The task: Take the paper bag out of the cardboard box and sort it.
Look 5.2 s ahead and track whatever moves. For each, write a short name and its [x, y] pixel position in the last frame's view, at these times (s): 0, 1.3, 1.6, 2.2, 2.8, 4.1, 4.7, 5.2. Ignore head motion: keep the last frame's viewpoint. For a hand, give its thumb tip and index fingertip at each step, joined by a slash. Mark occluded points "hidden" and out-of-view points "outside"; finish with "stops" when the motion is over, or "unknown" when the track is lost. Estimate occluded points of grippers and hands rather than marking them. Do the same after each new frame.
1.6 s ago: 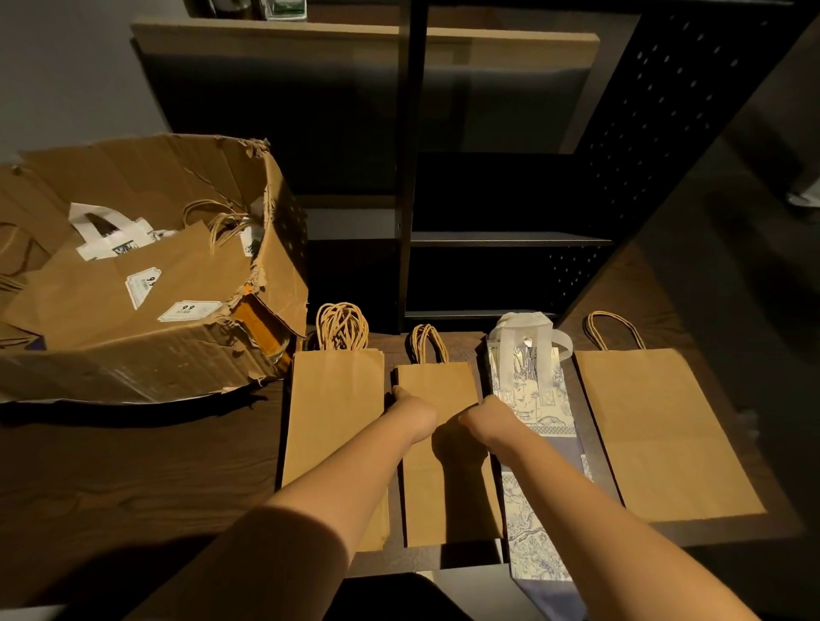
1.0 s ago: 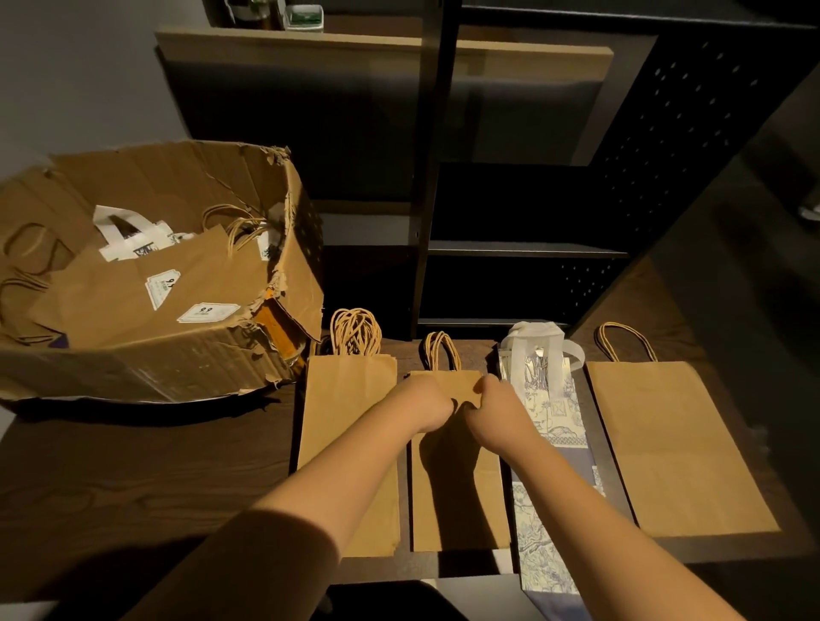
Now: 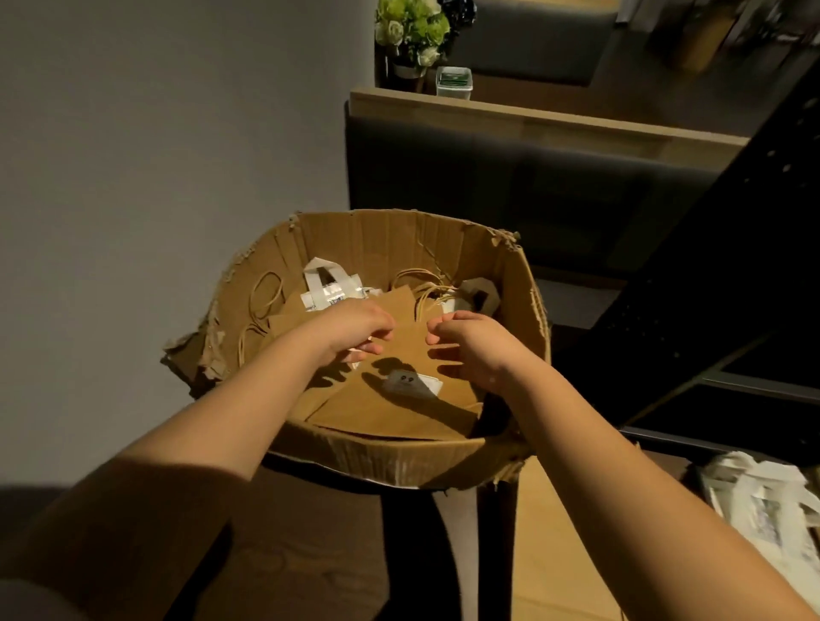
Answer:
brown paper bags with white labels: [391, 384] [379, 333] [381, 338] [345, 312] [331, 307] [365, 296] [368, 322] [374, 297]
left hand: [391, 322]/[396, 328] [309, 279]/[331, 270] [325, 289]/[343, 295] [318, 300]/[324, 274] [291, 261]/[300, 244] [313, 235]/[321, 213] [343, 297]/[349, 272] [327, 286]/[326, 261]
right hand: [429, 328]/[422, 329] [448, 343]/[437, 342] [440, 344]/[431, 349] [446, 312]/[438, 311] [441, 374]/[480, 353] [459, 261]/[437, 235] [464, 265]/[435, 211] [434, 302]/[466, 293]

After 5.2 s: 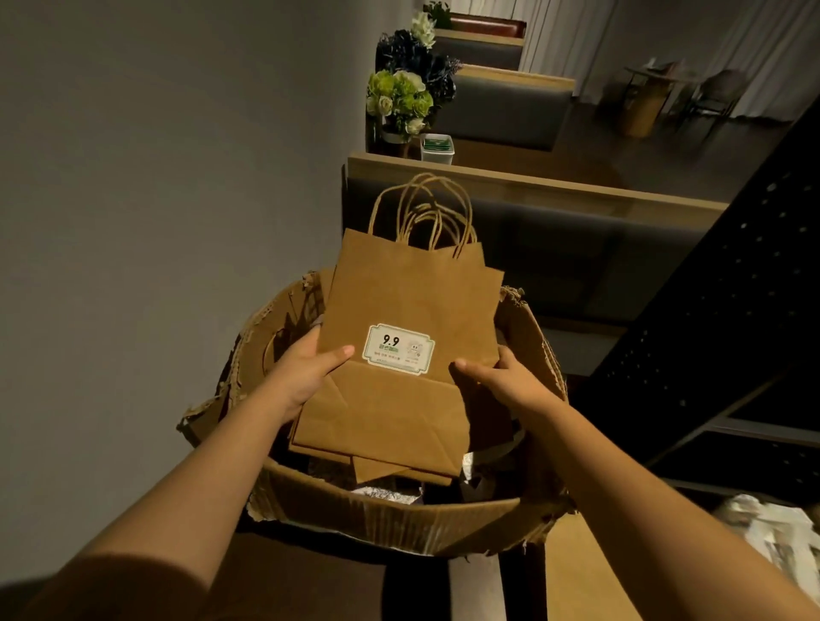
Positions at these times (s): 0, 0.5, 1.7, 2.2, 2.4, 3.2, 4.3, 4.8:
brown paper bags with white labels: [400, 356] [416, 347] [405, 362] [441, 320] [503, 332] outside outside outside
left hand: [353, 346]/[350, 321] [364, 344]/[346, 312] [360, 351]/[337, 346] [375, 282]/[358, 248] [432, 285]/[428, 247] [796, 570]/[738, 489] outside outside
right hand: [456, 359]/[481, 348] [459, 358]/[469, 333] [456, 356]/[459, 337] [512, 288]/[515, 261] [582, 300]/[585, 274] outside outside outside

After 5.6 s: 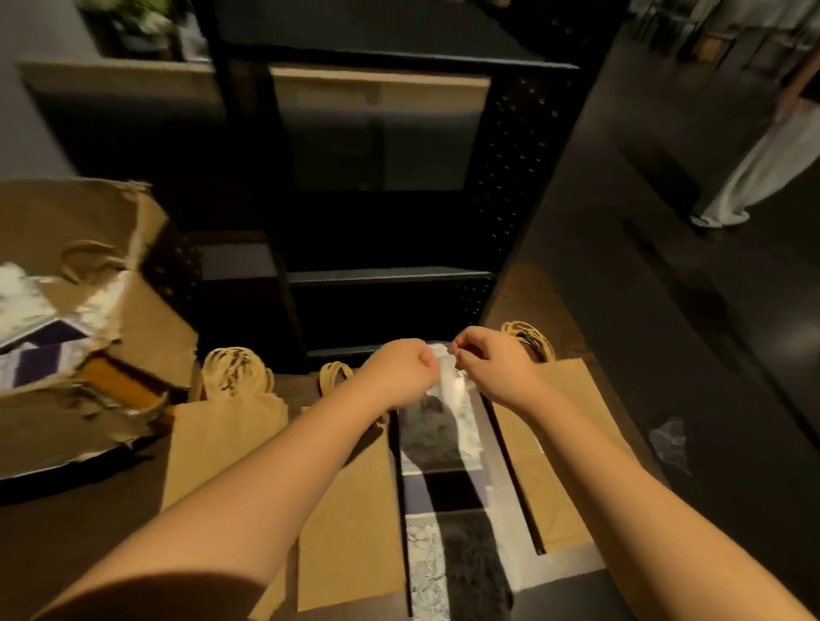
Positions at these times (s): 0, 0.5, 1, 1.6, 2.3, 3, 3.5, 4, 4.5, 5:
white and purple patterned bags: [45, 339] [45, 339] [45, 339] [29, 371] outside outside outside outside outside outside
left hand: [430, 371]/[431, 382] [55, 313]/[55, 318] outside [1, 370]/[16, 342] outside outside outside outside outside outside
right hand: [458, 352]/[453, 357] [127, 302]/[118, 310] outside [46, 343]/[65, 353] [37, 364]/[91, 337] [9, 349]/outside outside outside outside outside

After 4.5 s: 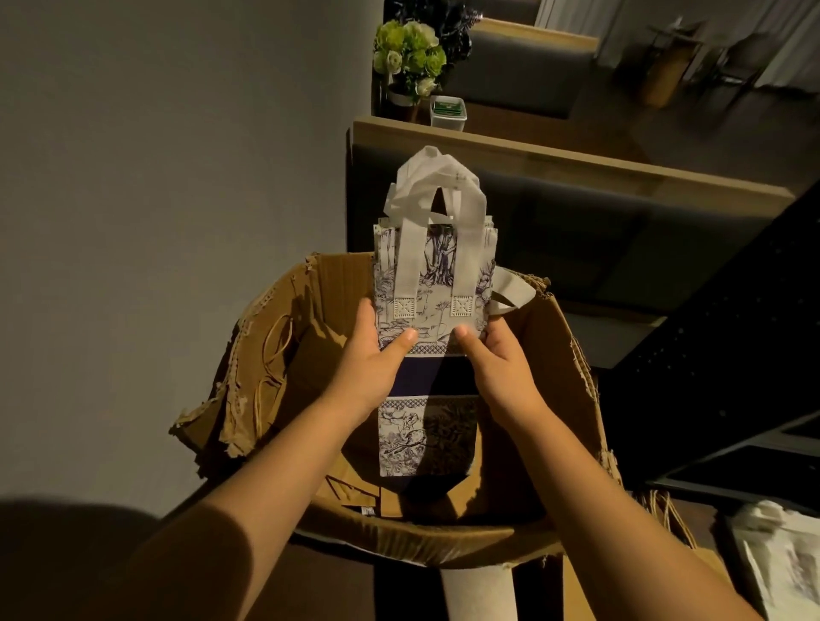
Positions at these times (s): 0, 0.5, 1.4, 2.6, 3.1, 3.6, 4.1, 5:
white and purple patterned bags: [432, 365] [427, 360] [433, 330] [680, 392] outside outside outside outside
left hand: [413, 329]/[377, 288] [413, 316]/[379, 274] [413, 290]/[400, 257] [758, 435]/[742, 389] outside outside outside outside
right hand: [457, 327]/[457, 305] [503, 290]/[480, 280] [457, 330]/[454, 314] outside outside outside outside outside

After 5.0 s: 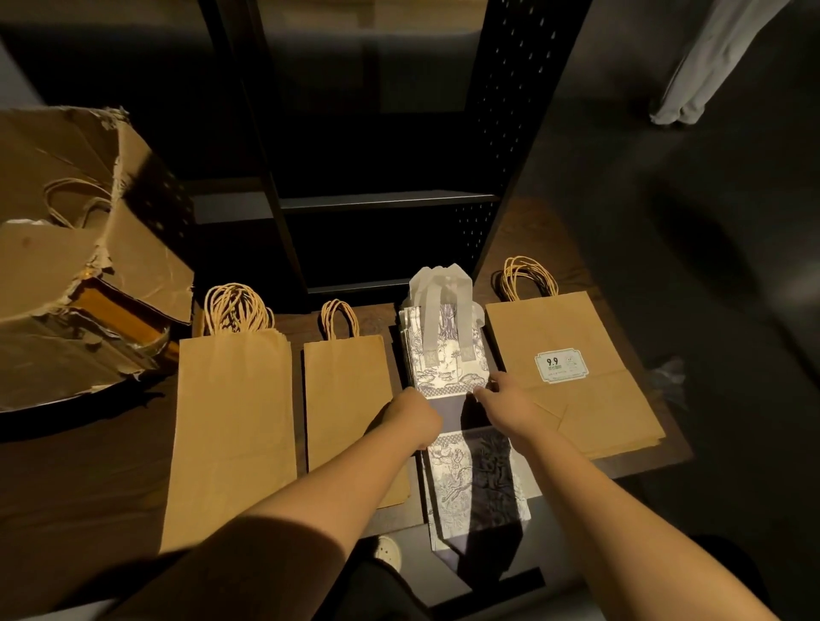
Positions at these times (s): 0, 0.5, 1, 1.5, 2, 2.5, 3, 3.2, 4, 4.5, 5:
white and purple patterned bags: [457, 416] [458, 417] [449, 326] stops
plain wide brown paper bags: [38, 265] [38, 265] [38, 265] [38, 265] [38, 265] [28, 294] [39, 293] [30, 293] outside outside outside
left hand: [423, 416]/[413, 408] [415, 413]/[404, 394] [381, 349]/[389, 353] [141, 268]/[139, 266] outside outside outside outside outside outside outside
right hand: [474, 385]/[482, 377] [482, 395]/[486, 393] [423, 347]/[418, 350] [173, 247]/[161, 248] outside [67, 279]/[103, 279] [94, 282]/[137, 278] [87, 285]/[119, 289] [64, 228]/[67, 230] [5, 258]/outside [19, 251]/[25, 254]

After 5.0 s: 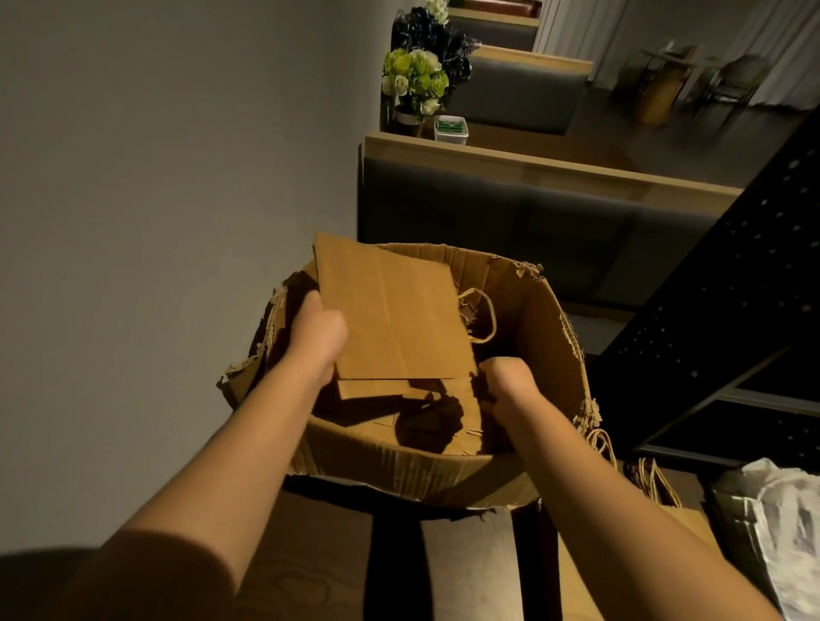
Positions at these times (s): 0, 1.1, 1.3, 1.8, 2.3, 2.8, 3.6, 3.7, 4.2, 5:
plain wide brown paper bags: [391, 320] [394, 378] [398, 382] [405, 368] [433, 330] [456, 285] [450, 280] [441, 289] [438, 294] [450, 296]
left hand: [335, 311]/[342, 294] [332, 346]/[331, 330] [341, 357]/[338, 352] [366, 329]/[368, 326] [407, 278]/[424, 265] [337, 179]/[351, 207] [294, 265]/[344, 269] [316, 267]/[350, 276] [368, 293]/[379, 287] [400, 257]/[360, 220]
right hand: [481, 371]/[479, 372] [463, 388]/[468, 390] [461, 388]/[466, 395] [467, 388]/[470, 389] [458, 289]/[479, 239] [547, 259]/[557, 247] [521, 303]/[518, 310] [514, 314]/[513, 316] [508, 296]/[527, 292] [513, 262]/[521, 234]

